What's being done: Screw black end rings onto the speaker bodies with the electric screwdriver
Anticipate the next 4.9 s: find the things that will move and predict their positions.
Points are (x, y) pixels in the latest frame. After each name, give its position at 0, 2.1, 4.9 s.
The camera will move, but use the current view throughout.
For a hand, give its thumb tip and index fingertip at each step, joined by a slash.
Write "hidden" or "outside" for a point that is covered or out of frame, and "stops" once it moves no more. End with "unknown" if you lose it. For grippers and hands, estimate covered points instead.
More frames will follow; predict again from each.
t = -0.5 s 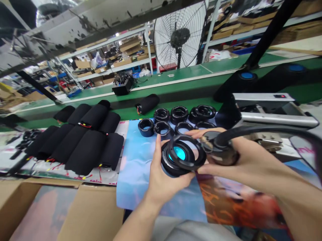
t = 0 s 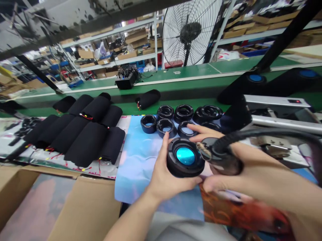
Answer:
black cylindrical speaker with blue end: (185, 158) (185, 159) (225, 164)
black plastic end ring: (186, 157) (185, 159) (225, 164)
left hand: (207, 184)/(165, 131) (209, 205)/(175, 133) (239, 181)/(221, 141)
right hand: (196, 178)/(188, 144) (193, 167)/(191, 151) unknown

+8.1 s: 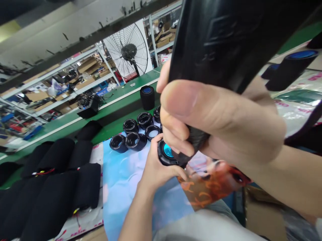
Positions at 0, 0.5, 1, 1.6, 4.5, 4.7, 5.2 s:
black corded electric screwdriver: hidden hidden hidden (252, 65) (236, 158) (194, 137) (165, 123)
black cylindrical speaker with blue end: (147, 98) (147, 98) (147, 98) (147, 98) (107, 90) (96, 126) (144, 169)
black plastic end ring: (162, 111) (162, 111) (162, 111) (162, 111) (162, 111) (162, 111) (159, 117)
left hand: (197, 173)/(167, 136) (184, 162)/(173, 164) (190, 163)/(164, 136) (191, 163)/(164, 135) (109, 85)/(89, 76) (93, 122)/(69, 110) (160, 179)/(133, 154)

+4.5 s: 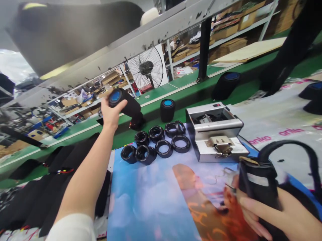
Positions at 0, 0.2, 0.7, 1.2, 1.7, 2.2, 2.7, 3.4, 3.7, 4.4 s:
black corded electric screwdriver: (261, 194) (207, 161) (176, 138) (187, 151) (176, 162) (172, 162) (171, 163) (168, 159) (168, 157) (177, 162)
black cylindrical speaker with blue end: (124, 103) (112, 137) (145, 189) (144, 188) (144, 191) (146, 196) (147, 194) (150, 186) (150, 188) (145, 187)
black plastic end ring: (174, 128) (174, 128) (171, 131) (170, 145) (158, 154) (155, 153) (155, 156) (152, 154) (150, 154) (157, 175)
left hand: (127, 101)/(112, 93) (111, 136)/(95, 123) (167, 200)/(142, 168) (165, 203)/(145, 165) (165, 211)/(140, 164) (177, 215)/(142, 169) (177, 213)/(144, 168) (170, 202)/(141, 163) (171, 205)/(144, 163) (170, 210)/(154, 160)
right hand: (224, 187)/(227, 194) (187, 161)/(193, 156) (176, 149)/(177, 142) (172, 154)/(176, 142) (157, 165)/(167, 154) (155, 163)/(165, 152) (154, 167)/(163, 155) (154, 162)/(160, 153) (155, 163)/(160, 151) (167, 185)/(167, 167)

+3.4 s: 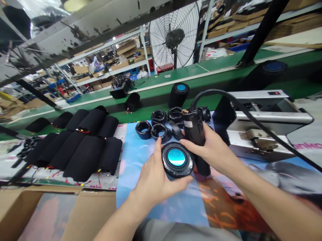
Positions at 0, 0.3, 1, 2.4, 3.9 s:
black corded electric screwdriver: (197, 139) (198, 138) (214, 144) (205, 153) (199, 152)
black plastic end ring: (177, 131) (176, 131) (184, 152) (176, 160) (175, 159)
left hand: (189, 179)/(159, 139) (191, 181)/(163, 139) (193, 186)/(178, 137) (196, 197)/(173, 141) (196, 195)/(168, 137)
right hand: (180, 140)/(185, 132) (182, 140)/(187, 131) (197, 163)/(196, 147) (188, 170)/(190, 151) (188, 164)/(184, 145)

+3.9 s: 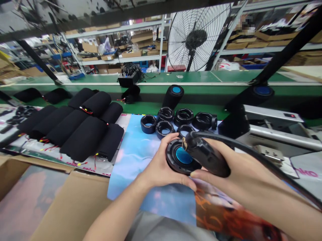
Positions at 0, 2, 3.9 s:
black cylindrical speaker with blue end: (183, 157) (214, 158) (233, 160)
black plastic end ring: (183, 157) (214, 159) (233, 161)
left hand: (201, 195)/(178, 134) (228, 176)/(210, 138) (258, 186)/(232, 144)

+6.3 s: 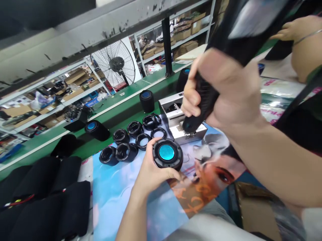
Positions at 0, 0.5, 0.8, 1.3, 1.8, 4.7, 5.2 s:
black corded electric screwdriver: (221, 67) (195, 98) (206, 81) (213, 80) hidden hidden hidden
black cylindrical speaker with blue end: (97, 130) (97, 130) (97, 130) (97, 130) (97, 130) (71, 136) (70, 194)
left hand: (187, 172)/(161, 140) (188, 172)/(161, 140) (189, 172)/(161, 140) (189, 171)/(161, 139) (188, 169)/(164, 138) (93, 136)/(60, 132) (125, 182)/(87, 167)
right hand: (185, 69)/(192, 86) (179, 91)/(191, 105) (181, 83)/(193, 100) (189, 71)/(198, 87) unknown

